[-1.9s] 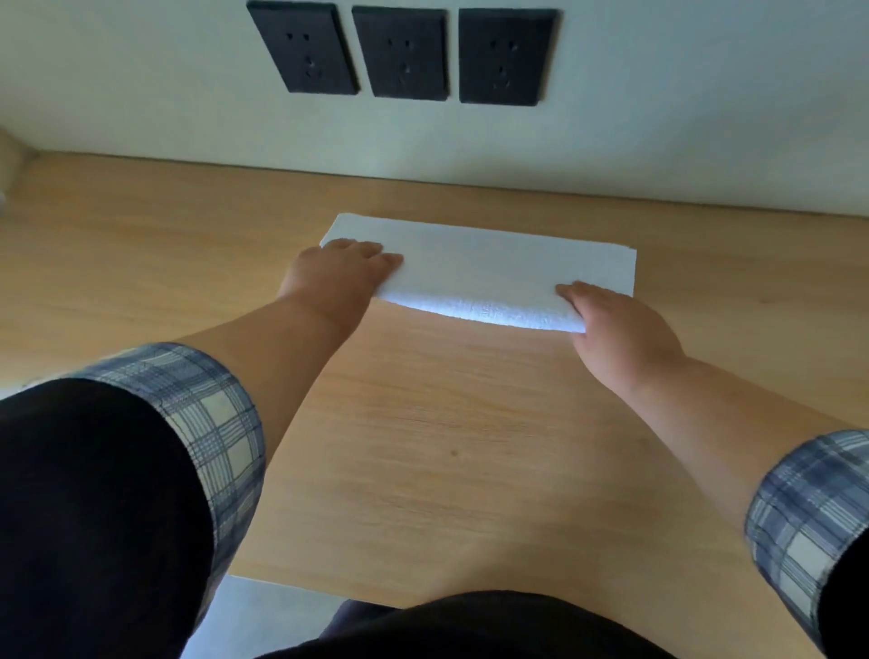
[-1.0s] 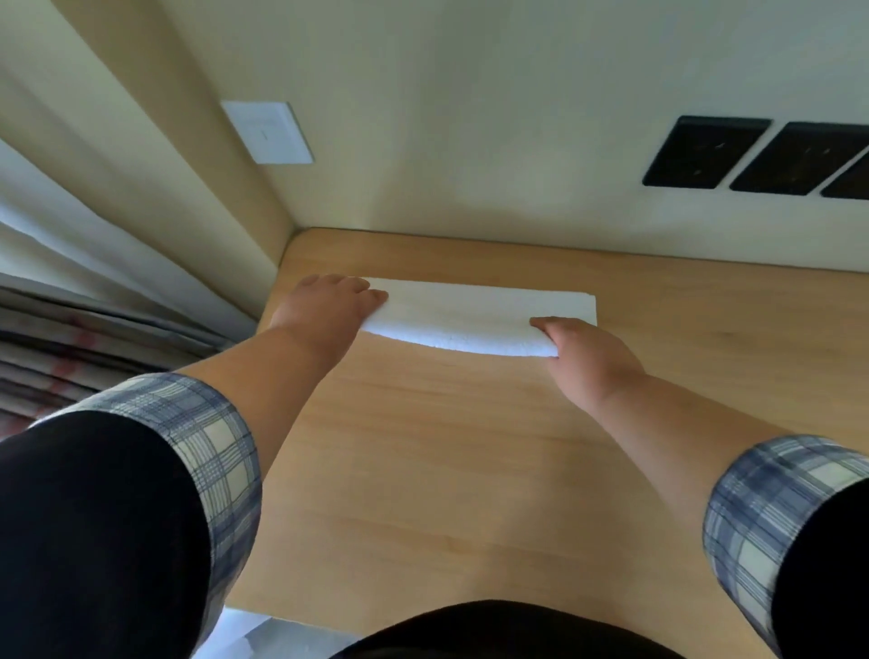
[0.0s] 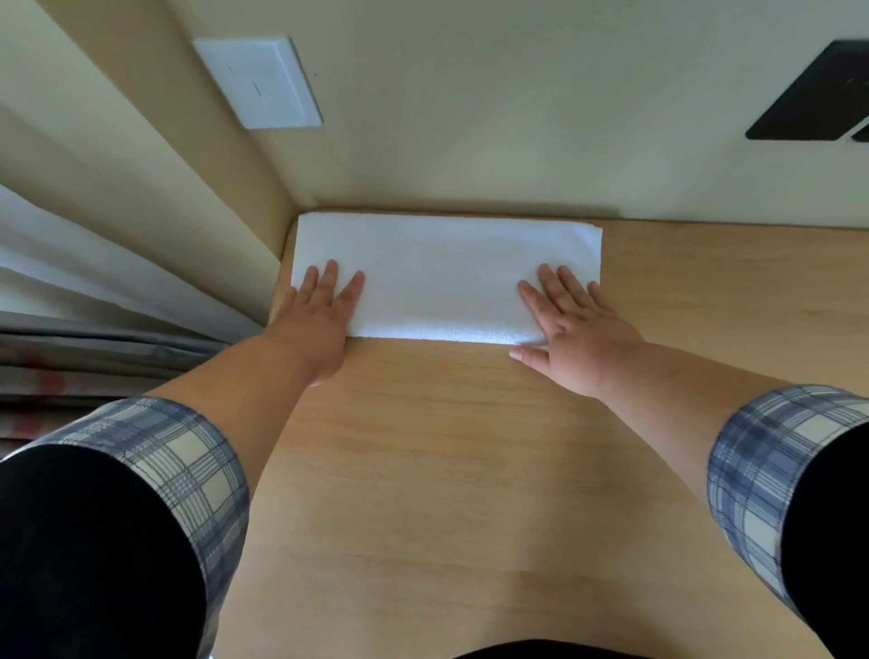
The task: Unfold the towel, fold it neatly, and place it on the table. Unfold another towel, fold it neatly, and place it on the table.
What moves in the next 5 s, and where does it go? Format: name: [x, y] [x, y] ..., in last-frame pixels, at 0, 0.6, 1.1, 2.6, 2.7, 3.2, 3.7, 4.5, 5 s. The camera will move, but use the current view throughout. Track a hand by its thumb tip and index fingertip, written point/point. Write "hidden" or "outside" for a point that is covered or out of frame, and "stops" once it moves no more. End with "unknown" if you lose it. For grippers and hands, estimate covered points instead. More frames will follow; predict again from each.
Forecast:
plain white folded towel: [445, 277] [468, 279] stops
left hand: [323, 331]/[354, 266] [543, 347]/[547, 264] outside outside outside outside outside outside outside
right hand: [514, 344]/[525, 277] [690, 310]/[724, 252] outside unknown

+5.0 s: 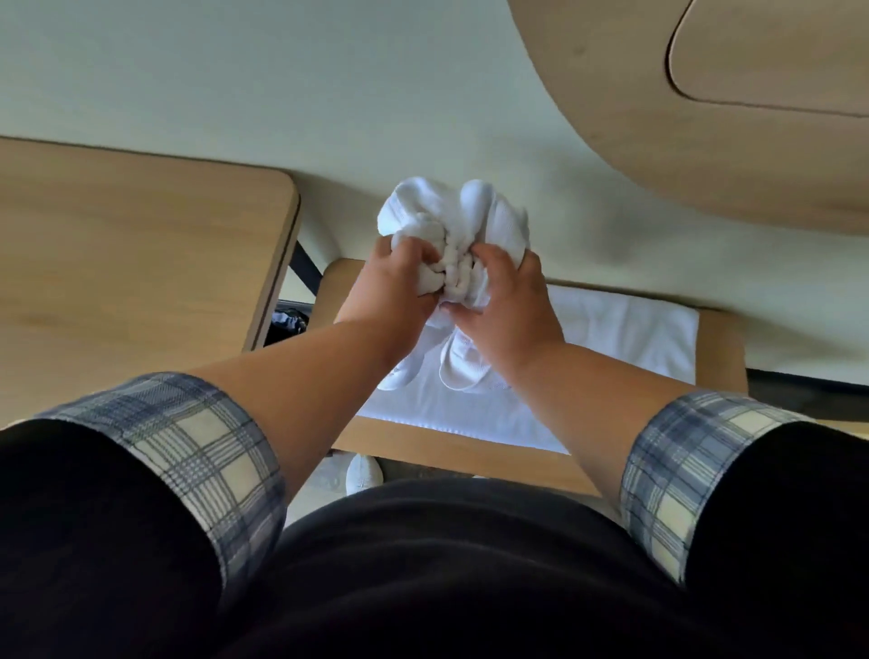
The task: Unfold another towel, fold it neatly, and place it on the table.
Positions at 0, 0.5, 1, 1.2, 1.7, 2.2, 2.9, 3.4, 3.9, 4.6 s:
white waffle-pattern hotel towel: [452, 265] [193, 234] outside outside outside outside outside outside outside outside
left hand: [438, 294]/[429, 257] [179, 277]/[149, 229] outside outside outside outside outside outside outside outside
right hand: [443, 308]/[471, 251] [205, 285]/[209, 211] outside outside outside outside outside outside outside outside

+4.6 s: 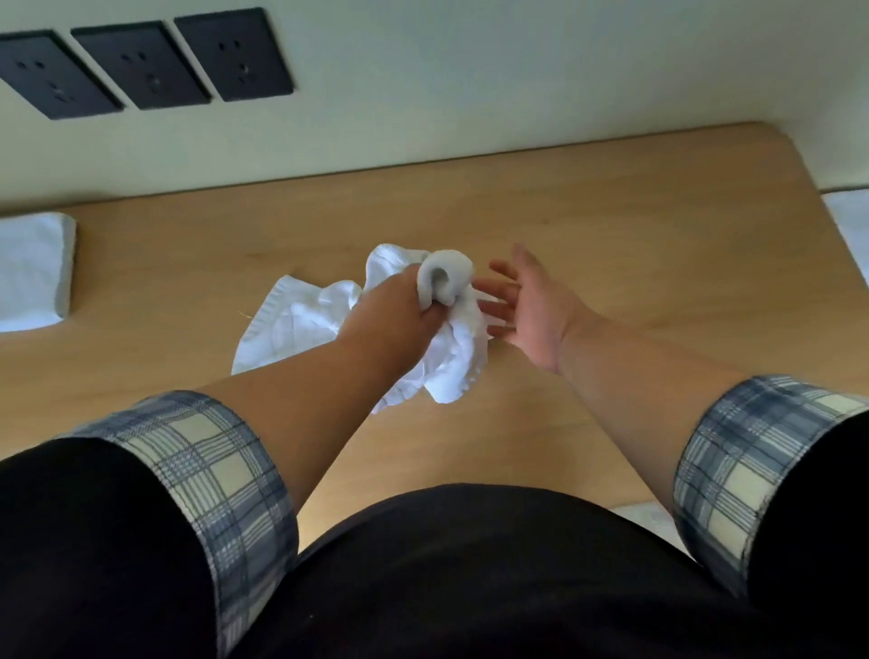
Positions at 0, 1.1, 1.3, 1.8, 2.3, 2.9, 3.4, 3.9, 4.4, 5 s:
white waffle-pattern hotel towel: [387, 323] [448, 291] [434, 322] [497, 369] [509, 383] [540, 323] [523, 303] [554, 308] [520, 307] [521, 303]
left hand: [439, 298]/[443, 303] [481, 344]/[495, 342] [517, 424]/[529, 420] [501, 254]/[488, 263] [531, 274]/[516, 278] [526, 219]/[520, 190] [605, 350]/[595, 339] [695, 413]/[692, 401] [599, 269]/[596, 265] [626, 320]/[617, 266]
right hand: [507, 247]/[483, 270] [606, 244]/[587, 243] [613, 230]/[601, 254] [627, 366]/[616, 334] [600, 370]/[599, 350] [656, 356]/[651, 349] [689, 303]/[697, 294] [698, 320]/[691, 344] [639, 224]/[639, 223] [636, 192]/[622, 164]

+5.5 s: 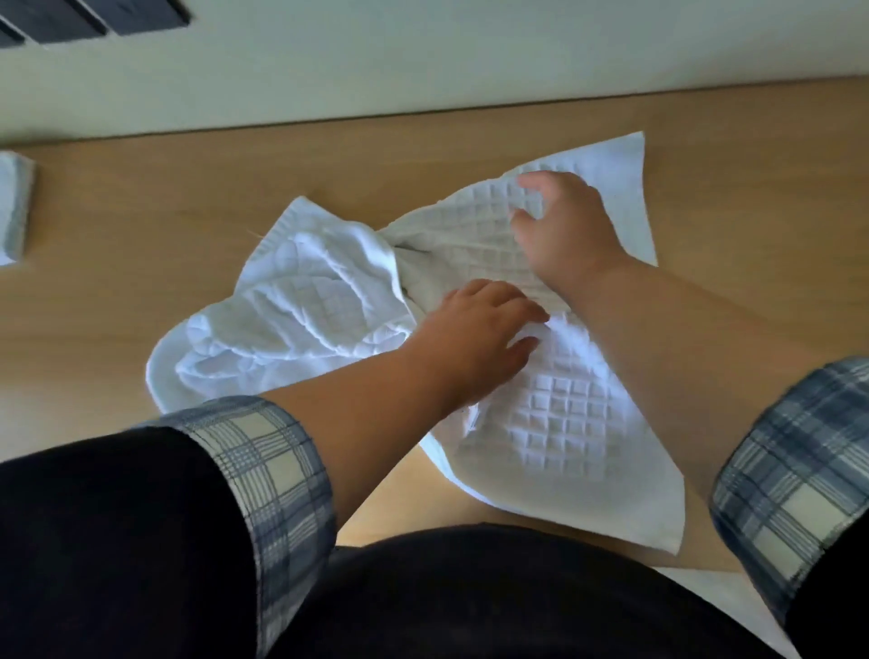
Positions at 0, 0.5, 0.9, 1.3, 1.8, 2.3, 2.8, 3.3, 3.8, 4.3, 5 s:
white waffle-pattern hotel towel: [434, 326] [382, 321] [321, 317] [307, 320] [331, 323] [284, 337] [227, 323] [240, 327] [261, 315] [310, 315] [298, 309]
left hand: [535, 338]/[544, 310] [216, 330]/[175, 315] [200, 284]/[197, 281] [168, 187]/[173, 193] [127, 285]/[122, 239] [137, 308]/[137, 283] [107, 300]/[99, 287] [96, 325]/[78, 302] [132, 327]/[143, 313] [151, 182]/[156, 165] [137, 188]/[132, 154]
right hand: [516, 211]/[520, 178] [286, 234]/[326, 194] [250, 225]/[246, 221] [179, 414]/[151, 392] [141, 410]/[150, 399] [198, 230]/[219, 221] [102, 187]/[86, 156] [165, 286]/[176, 249] [148, 279]/[166, 239] [274, 195]/[288, 198] [267, 219]/[281, 180]

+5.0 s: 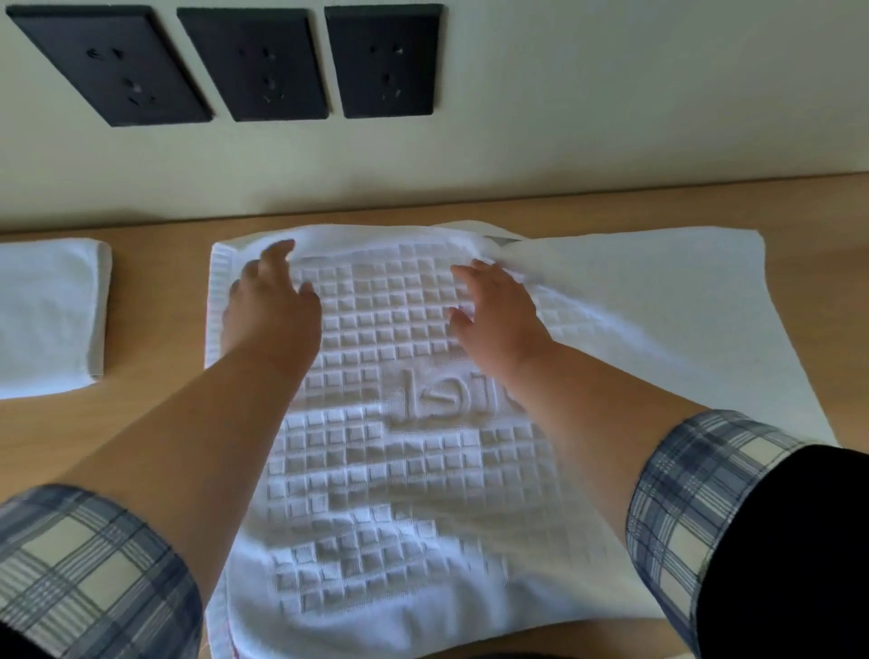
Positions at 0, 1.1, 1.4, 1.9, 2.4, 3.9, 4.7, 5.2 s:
white waffle-pattern hotel towel: [496, 401] [583, 386] [575, 380] [526, 389] stops
left hand: [303, 283]/[292, 243] [634, 251]/[639, 243] [621, 247]/[633, 185] [697, 393]/[660, 338] [699, 498]/[686, 425] [388, 618]/[361, 532] [363, 250]/[327, 228] [420, 272]/[386, 227]
right hand: [451, 307]/[456, 264] [750, 229]/[740, 232] [773, 235]/[758, 199] [695, 298]/[699, 256] [724, 449]/[732, 401] [513, 480]/[519, 409] [414, 264]/[427, 225] [469, 290]/[480, 243]

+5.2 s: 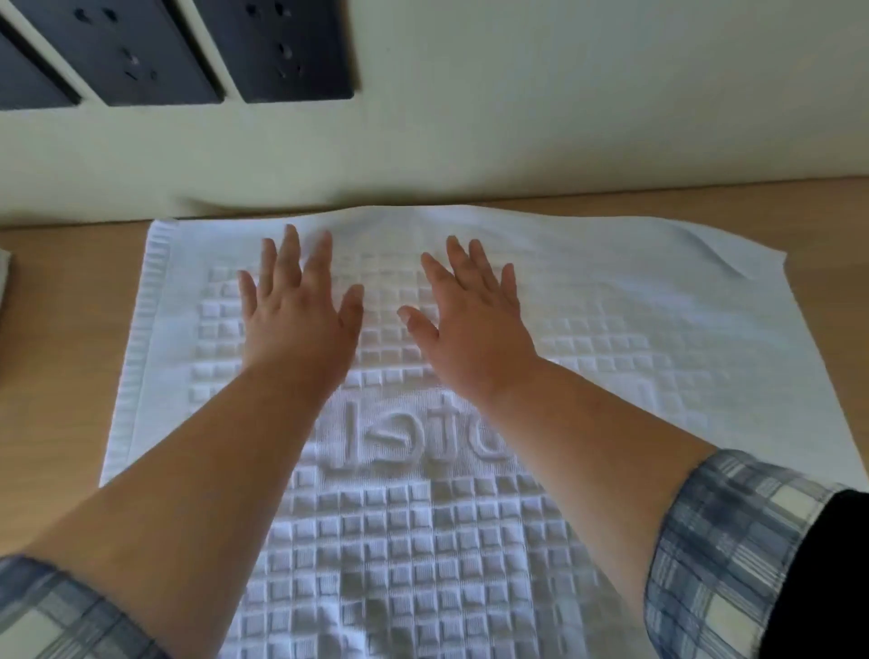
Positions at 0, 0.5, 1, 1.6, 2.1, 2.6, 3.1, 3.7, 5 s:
white waffle-pattern hotel towel: [475, 428] [475, 428] [475, 428] [475, 428] [475, 428] [500, 420] [548, 435] [502, 458] [258, 549]
left hand: [350, 284]/[312, 231] [630, 410]/[618, 336] [703, 281]/[666, 237] [810, 363]/[774, 300] outside/[847, 466] [860, 652]/outside outside outside/[779, 628] outside
right hand: [407, 305]/[427, 250] [681, 332]/[703, 295] [706, 263]/[705, 226] [735, 248]/[730, 210] [787, 391]/[773, 340] [764, 324]/[759, 289] [781, 282]/[752, 228] [679, 253]/[677, 153] [135, 370]/[108, 328]

